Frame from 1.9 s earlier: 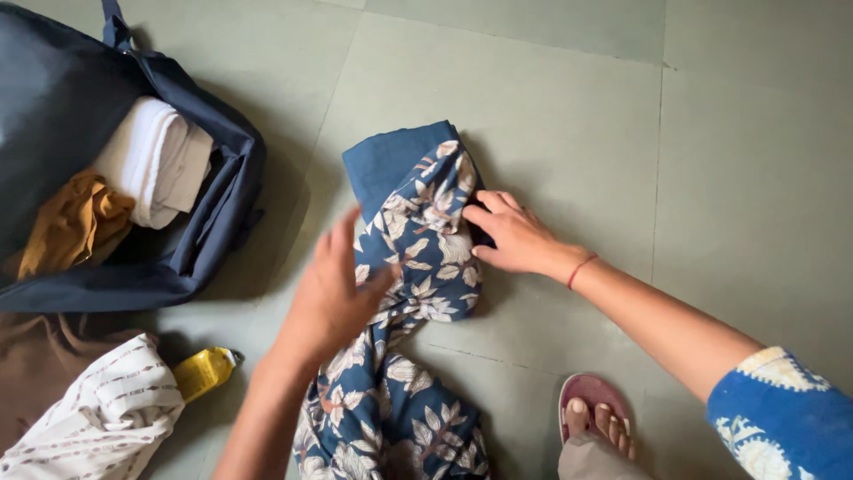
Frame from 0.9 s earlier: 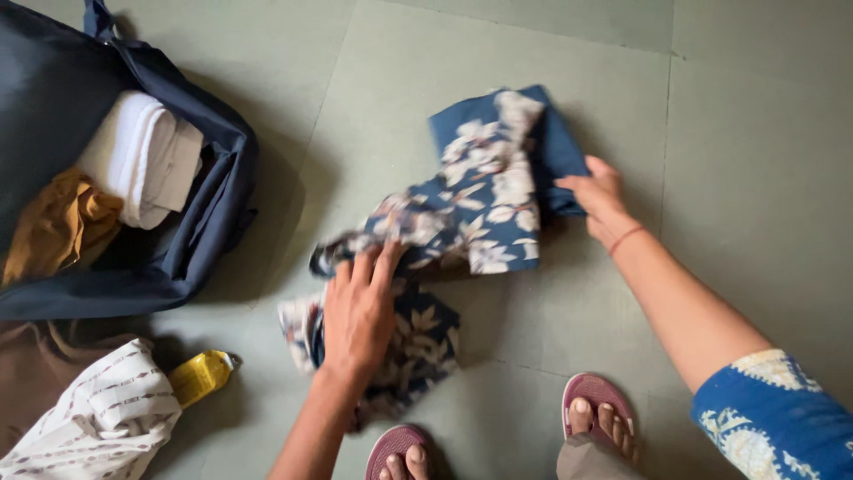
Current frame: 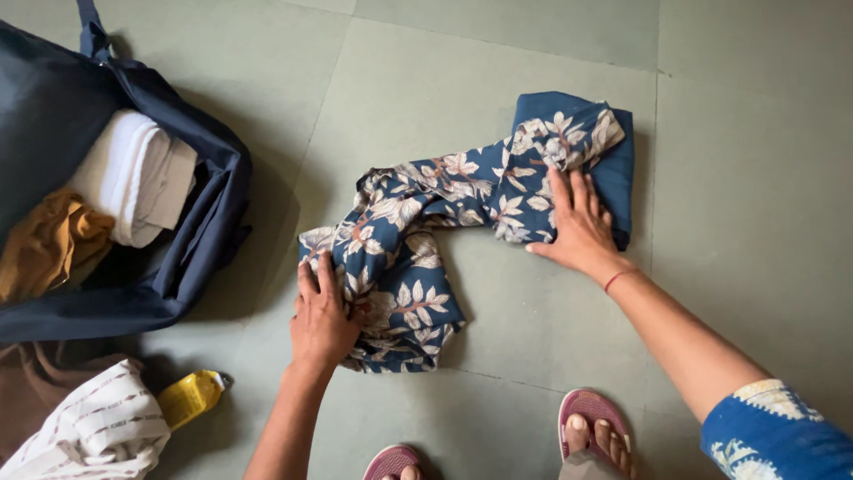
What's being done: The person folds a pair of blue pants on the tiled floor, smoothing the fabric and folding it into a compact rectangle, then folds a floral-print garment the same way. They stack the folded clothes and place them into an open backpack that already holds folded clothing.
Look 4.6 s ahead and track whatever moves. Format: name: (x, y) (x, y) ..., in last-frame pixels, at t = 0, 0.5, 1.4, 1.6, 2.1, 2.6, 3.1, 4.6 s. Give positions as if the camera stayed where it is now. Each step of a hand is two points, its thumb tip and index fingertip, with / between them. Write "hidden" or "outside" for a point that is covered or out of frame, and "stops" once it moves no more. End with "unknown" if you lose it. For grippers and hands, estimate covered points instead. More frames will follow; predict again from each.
blue floral-print garment: (426, 211) (439, 208) (462, 200) (473, 200) (478, 195) (490, 186) (476, 243) (432, 269)
folded blue pants: (596, 171) (596, 171) (617, 159) (637, 174) (648, 187) stops
left hand: (365, 312)/(323, 251) (366, 307)/(325, 250) (357, 257)/(348, 212) (377, 271)/(356, 216) (346, 240)/(337, 233) (431, 230)/(446, 212) (405, 318)/(358, 257) (288, 318)/(253, 283)
right hand: (528, 253)/(547, 170) (576, 232)/(556, 179) (592, 232)/(593, 176) (610, 233)/(615, 175) (582, 227)/(586, 184) (466, 259)/(432, 192) (467, 220)/(455, 200) (489, 247)/(475, 213)

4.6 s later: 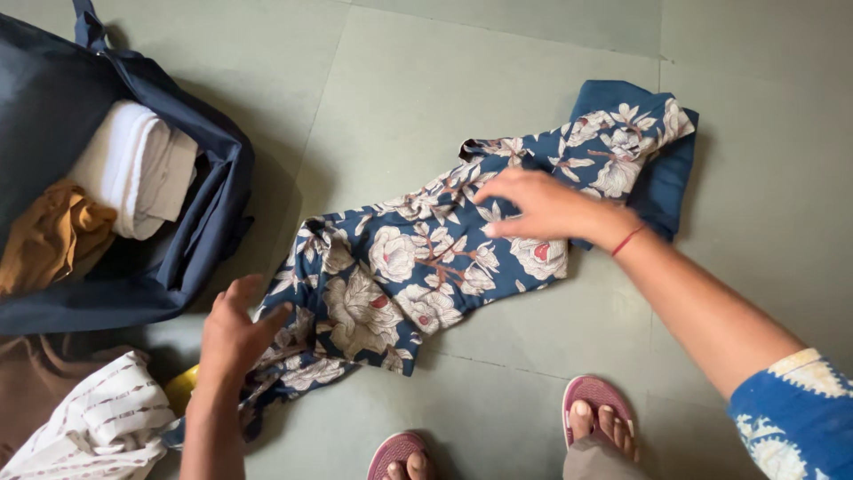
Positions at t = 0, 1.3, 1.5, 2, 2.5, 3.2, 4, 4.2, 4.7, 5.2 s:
blue floral-print garment: (433, 260) (416, 260) (417, 260) (417, 260) (415, 285) (410, 276) (388, 252) (403, 250) (403, 249) (411, 233)
left hand: (290, 312)/(254, 277) (353, 319)/(325, 317) (353, 326)/(327, 327) (353, 298)/(342, 300) (390, 278)/(387, 250) (417, 292)/(364, 198) (278, 296)/(257, 239) (315, 304)/(330, 227) (286, 270)/(275, 220) (302, 259)/(197, 165)
right hand: (491, 236)/(476, 202) (465, 279)/(450, 253) (465, 279)/(448, 254) (458, 284)/(438, 259) (392, 248)/(414, 252) (402, 229)/(396, 186) (445, 136)/(423, 76) (449, 106)/(441, 59) (457, 165)/(452, 157) (411, 323)/(385, 311)

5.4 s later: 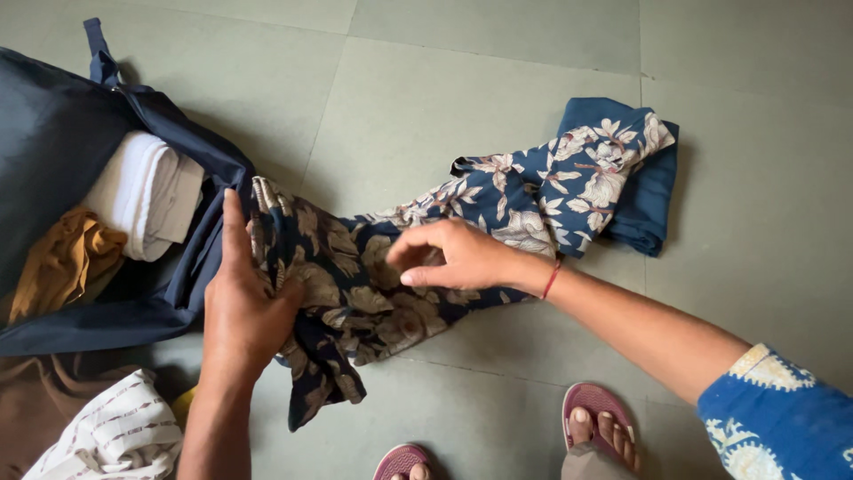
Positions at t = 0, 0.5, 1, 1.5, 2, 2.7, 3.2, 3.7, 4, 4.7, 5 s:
blue floral-print garment: (386, 267) (448, 224) (463, 220) (467, 223) (440, 220) (394, 262) (378, 296) (384, 302) (387, 295) (395, 246) (403, 277)
left hand: (296, 283)/(218, 186) (365, 251)/(310, 198) (359, 281)/(349, 250) (366, 254)/(312, 191) (327, 230)/(327, 226) (182, 241)/(235, 204) (190, 402)/(193, 378) (298, 347)/(260, 292) (263, 342)/(221, 283) (189, 291)/(201, 273) (253, 320)/(213, 282)
right hand: (403, 289)/(386, 263) (382, 273)/(377, 231) (391, 244)/(388, 251) (400, 243)/(390, 241) (384, 256)/(376, 248) (398, 178)/(391, 183) (306, 149)/(277, 145) (302, 174)/(239, 186) (342, 113)/(317, 106) (344, 305)/(304, 309) (322, 398)/(326, 382)

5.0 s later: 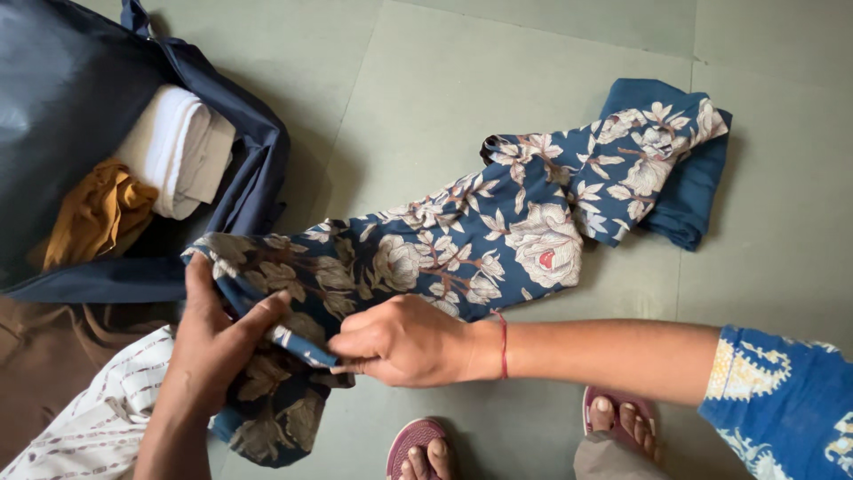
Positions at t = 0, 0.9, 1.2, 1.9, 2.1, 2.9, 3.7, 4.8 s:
blue floral-print garment: (426, 260) (387, 256) (398, 253) (394, 251) (417, 243) (473, 212) (528, 208) (507, 226)
folded blue pants: (682, 180) (682, 180) (682, 180) (682, 180) (682, 180) (682, 180) (821, 200) (769, 224)
left hand: (272, 295)/(233, 254) (174, 292)/(127, 230) (192, 305)/(141, 241) (160, 313)/(134, 251) (221, 306)/(192, 241) (320, 258)/(292, 200) (334, 226)/(303, 163) (251, 311)/(192, 301)
right hand: (342, 376)/(346, 360) (600, 190)/(643, 154) (615, 178)/(631, 174) (637, 101)/(623, 96) (578, 198)/(580, 160) (609, 158)/(619, 123) (690, 199)/(725, 168) (567, 282)/(545, 249)

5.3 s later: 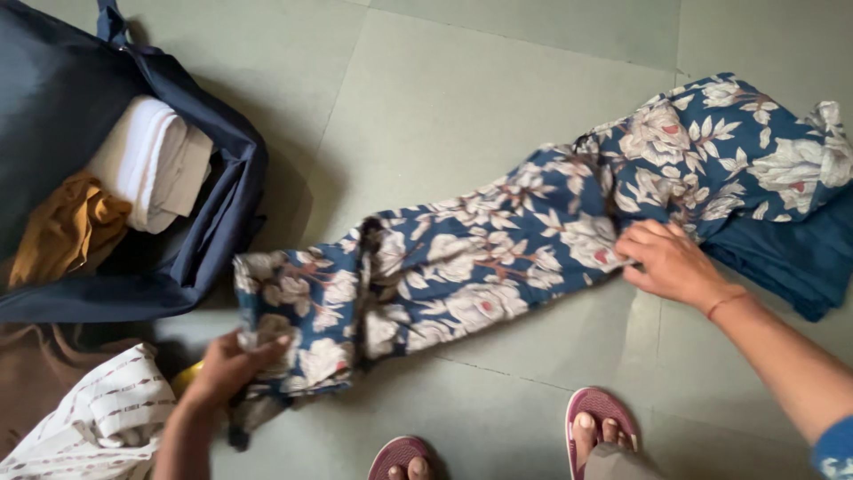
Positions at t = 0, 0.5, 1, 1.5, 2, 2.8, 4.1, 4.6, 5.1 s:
blue floral-print garment: (533, 233) (545, 227) (543, 226) (545, 223) (548, 221) (538, 228) (550, 229) stops
left hand: (283, 340)/(278, 334) (295, 336)/(290, 338) (363, 277)/(334, 248) (352, 225)/(350, 214) (357, 251)/(335, 219) (365, 294)/(346, 260) (281, 357)/(247, 326) (300, 314)/(294, 303) (325, 339)/(276, 333)
right hand: (625, 271)/(617, 256) (514, 303)/(488, 272) (495, 320)/(469, 277) stops

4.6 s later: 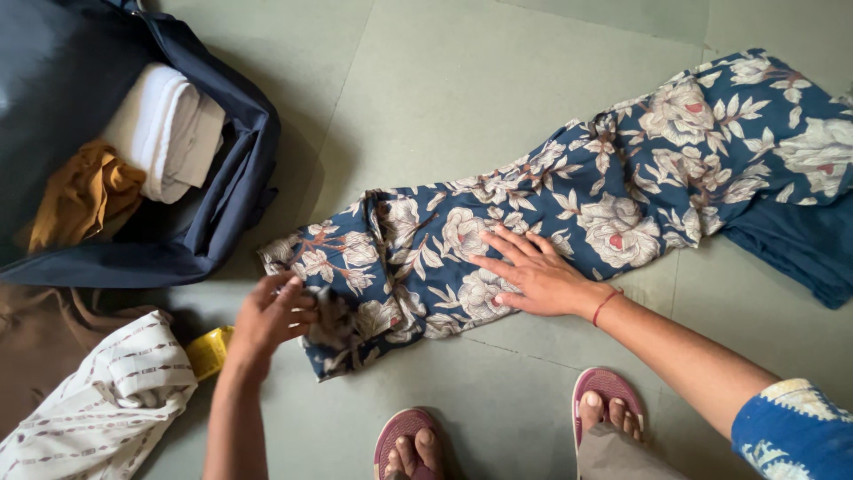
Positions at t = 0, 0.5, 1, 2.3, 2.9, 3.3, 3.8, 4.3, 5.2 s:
blue floral-print garment: (553, 213) (555, 214) (564, 213) (624, 185) (617, 174) (619, 170) (615, 175) (574, 188) (525, 195)
left hand: (301, 292)/(295, 280) (326, 317)/(278, 310) (329, 295)/(294, 277) (469, 266)/(458, 224) (484, 271)/(463, 223) (489, 266)/(466, 217) (434, 245)/(386, 216) (347, 250)/(313, 207) (319, 248)/(271, 215)
right hand: (498, 300)/(473, 258) (499, 300)/(474, 257) (502, 300)/(478, 261) (503, 229)/(504, 210) (472, 255)/(468, 206) (476, 251)/(471, 204) (476, 250)/(468, 205) (488, 238)/(486, 195) (502, 269)/(490, 227)

